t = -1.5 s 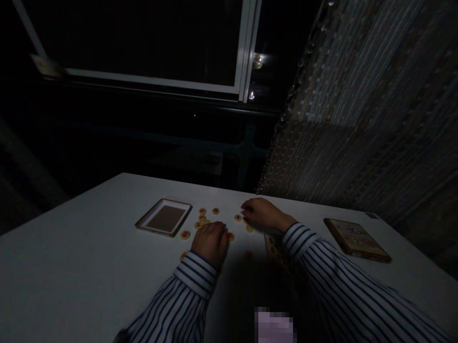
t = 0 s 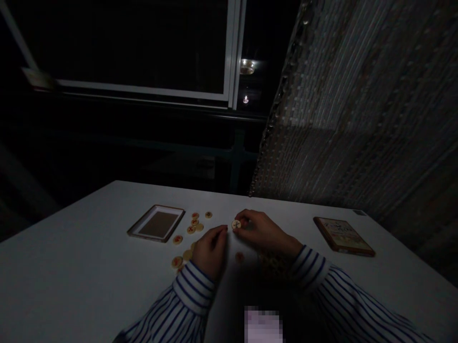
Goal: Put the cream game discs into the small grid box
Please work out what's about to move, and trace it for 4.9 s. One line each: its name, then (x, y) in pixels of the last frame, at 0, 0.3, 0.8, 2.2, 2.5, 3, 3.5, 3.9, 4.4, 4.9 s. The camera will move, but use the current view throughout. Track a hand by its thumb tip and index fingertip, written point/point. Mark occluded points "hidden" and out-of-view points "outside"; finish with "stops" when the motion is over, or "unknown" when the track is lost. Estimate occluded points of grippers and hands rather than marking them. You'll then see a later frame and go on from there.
cream disc with black character: (236, 225) (245, 235) (259, 233) (266, 239) (269, 237) (276, 235) (275, 241) (274, 242) hidden hidden
left hand: (226, 231)/(228, 227) (240, 235)/(243, 234) (257, 234)/(256, 232) (263, 239)/(262, 238) (261, 239)/(260, 239) (259, 247)/(261, 242) (259, 250)/(261, 245) (259, 252)/(262, 248) stops
right hand: (237, 230)/(235, 222) (245, 242)/(242, 233) (259, 237)/(258, 231) (269, 246)/(264, 236) (271, 244)/(266, 233) (278, 241)/(273, 233) (278, 245)/(274, 240) (276, 244)/(275, 243) (275, 244)/(276, 246) (275, 246)/(277, 248)

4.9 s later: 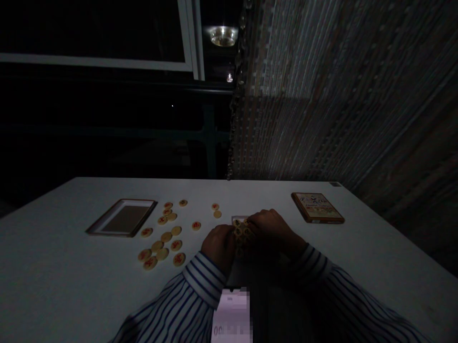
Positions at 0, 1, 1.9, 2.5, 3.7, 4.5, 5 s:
left hand: (231, 235)/(236, 230) (232, 235)/(236, 230) (232, 235)/(236, 230) (232, 235)/(235, 230) (232, 234)/(235, 229) (216, 210)/(215, 205) (219, 215)/(218, 212)
right hand: (250, 225)/(253, 227) (249, 228)/(252, 228) (246, 232)/(246, 225) (244, 225)/(243, 221) (237, 225)/(239, 224) (249, 207)/(246, 207) (239, 200)/(236, 199)

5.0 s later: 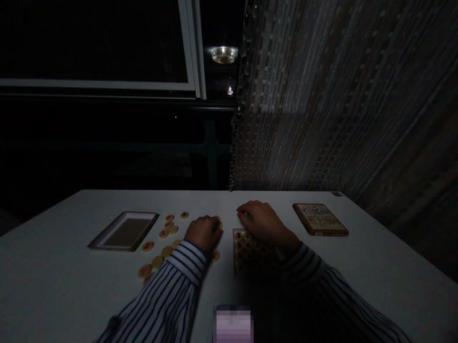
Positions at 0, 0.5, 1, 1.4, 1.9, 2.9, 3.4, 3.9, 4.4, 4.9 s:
cream disc with red character and blank back: (220, 226) (220, 226) (216, 218) (216, 220) (218, 221) (216, 230) (211, 233) hidden hidden hidden
left hand: (221, 228)/(220, 225) (221, 228)/(219, 232) (217, 216)/(219, 221) (216, 216)/(218, 222) (216, 215)/(218, 225) (152, 218)/(156, 216) (137, 225)/(142, 219) (142, 227)/(150, 220) (148, 229)/(155, 222) (150, 230)/(157, 221)
right hand: (240, 213)/(238, 211) (231, 218)/(229, 215) (229, 219)/(227, 216) (223, 222)/(219, 216) (218, 224)/(217, 218) (216, 229)/(217, 228) (211, 232)/(217, 235) (189, 230)/(191, 228) (170, 234)/(173, 228) (168, 227)/(171, 227)

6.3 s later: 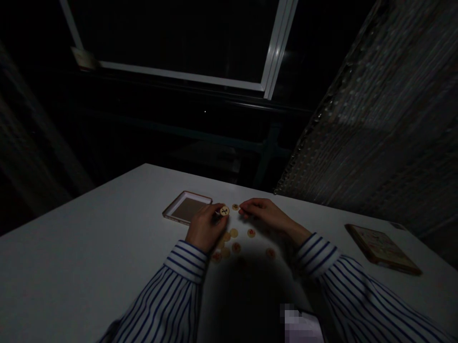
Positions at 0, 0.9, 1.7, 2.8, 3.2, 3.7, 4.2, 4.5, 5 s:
cream disc with black character and blank back: (224, 211) (260, 230) (304, 239) (307, 245) (308, 244) (306, 242) (311, 241) (317, 239) (318, 245)
left hand: (225, 216)/(225, 208) (265, 236)/(260, 226) (306, 245)/(305, 236) (309, 252)/(306, 240) (313, 249)/(303, 240) (307, 244)/(301, 237) (303, 242)/(297, 236) (294, 243)/(291, 238) (293, 248)/(293, 242)
right hand: (243, 206)/(239, 209) (299, 226)/(288, 227) (319, 235)/(309, 231) (313, 243)/(307, 240) (314, 244)/(305, 238) (313, 248)/(302, 239) (316, 247)/(307, 237) (319, 245)/(312, 238) (319, 247)/(316, 246)

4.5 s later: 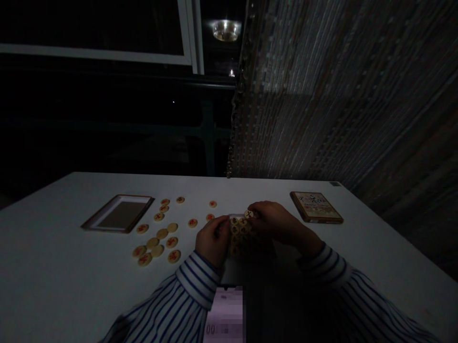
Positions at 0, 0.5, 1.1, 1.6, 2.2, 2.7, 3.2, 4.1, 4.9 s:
left hand: (228, 223)/(229, 218) (229, 228)/(232, 221) (230, 229)/(232, 223) (230, 228)/(233, 223) (230, 228)/(232, 223) (229, 229)/(233, 224) (230, 229)/(233, 224) (227, 227)/(231, 223) (219, 215)/(220, 211)
right hand: (251, 219)/(248, 214) (255, 220)/(256, 219) (254, 221)/(259, 223) (254, 222)/(258, 224) (256, 223)/(259, 224) (257, 222)/(257, 224) (257, 224)/(255, 223) (261, 210)/(262, 212) (261, 206)/(256, 203)

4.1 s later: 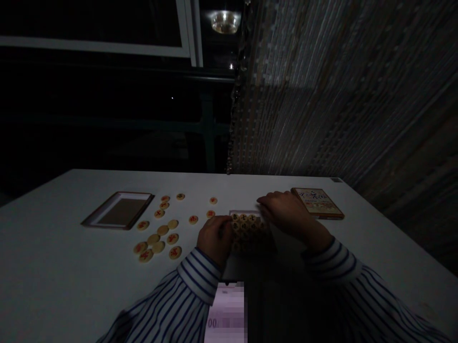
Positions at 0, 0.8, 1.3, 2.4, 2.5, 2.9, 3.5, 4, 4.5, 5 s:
cream disc with black character: (180, 196) (180, 196) (180, 196) (180, 196) (180, 196) (181, 194) (182, 192) (185, 185) (199, 188) (221, 197)
left hand: (228, 224)/(232, 219) (220, 212)/(221, 208) (181, 194)/(181, 190) (180, 196)/(181, 188) (179, 197)/(180, 189) (179, 197)/(180, 190) (179, 193)/(180, 186) (181, 187)/(186, 177) (195, 191)/(200, 178) (220, 202)/(221, 189)
right hand: (262, 206)/(262, 208) (262, 202)/(256, 200) (242, 197)/(236, 191) (192, 189)/(189, 189) (191, 191)/(187, 191) (190, 195)/(186, 193) (189, 194)/(180, 196) (190, 185)/(183, 185) (201, 186)/(199, 187) (227, 197)/(223, 196)

